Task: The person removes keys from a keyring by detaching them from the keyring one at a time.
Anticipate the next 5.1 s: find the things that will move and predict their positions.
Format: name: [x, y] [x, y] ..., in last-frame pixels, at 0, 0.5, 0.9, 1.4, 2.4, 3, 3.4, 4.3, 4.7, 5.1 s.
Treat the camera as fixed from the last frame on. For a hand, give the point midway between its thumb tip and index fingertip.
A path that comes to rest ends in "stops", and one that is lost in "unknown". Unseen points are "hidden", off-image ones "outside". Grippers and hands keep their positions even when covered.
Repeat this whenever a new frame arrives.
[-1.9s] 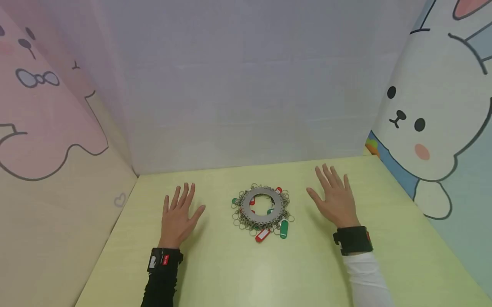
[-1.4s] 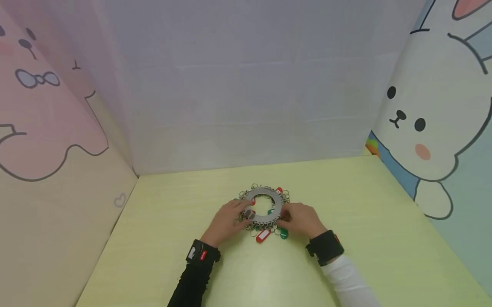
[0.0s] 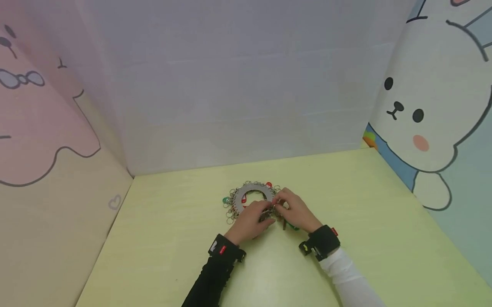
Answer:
key with green tag: [290, 225] [291, 225] [295, 229] [292, 221] [286, 204] [282, 202] [279, 205] [273, 211] stops
left hand: [274, 212] [269, 213] [268, 212] [267, 207] [269, 205] [270, 205] [268, 205] [268, 207] [268, 208] [268, 204]
right hand: [273, 205] [279, 216] [284, 218] [278, 207] [273, 205] [273, 202] stops

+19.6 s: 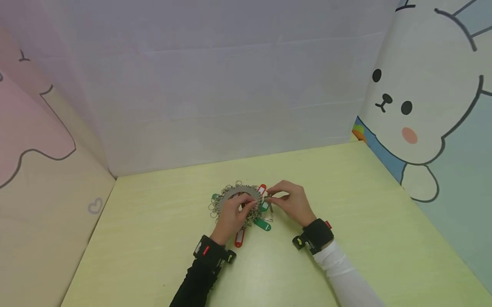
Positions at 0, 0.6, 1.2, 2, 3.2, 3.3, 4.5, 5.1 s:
key with green tag: [267, 206] [298, 183] [304, 182] stops
left hand: [255, 205] [255, 205] [255, 206] [254, 205] [259, 214] [261, 215] [256, 208] [257, 205]
right hand: [266, 197] [300, 182] [304, 182] [262, 224] [271, 213] [268, 213] [263, 202] [261, 200]

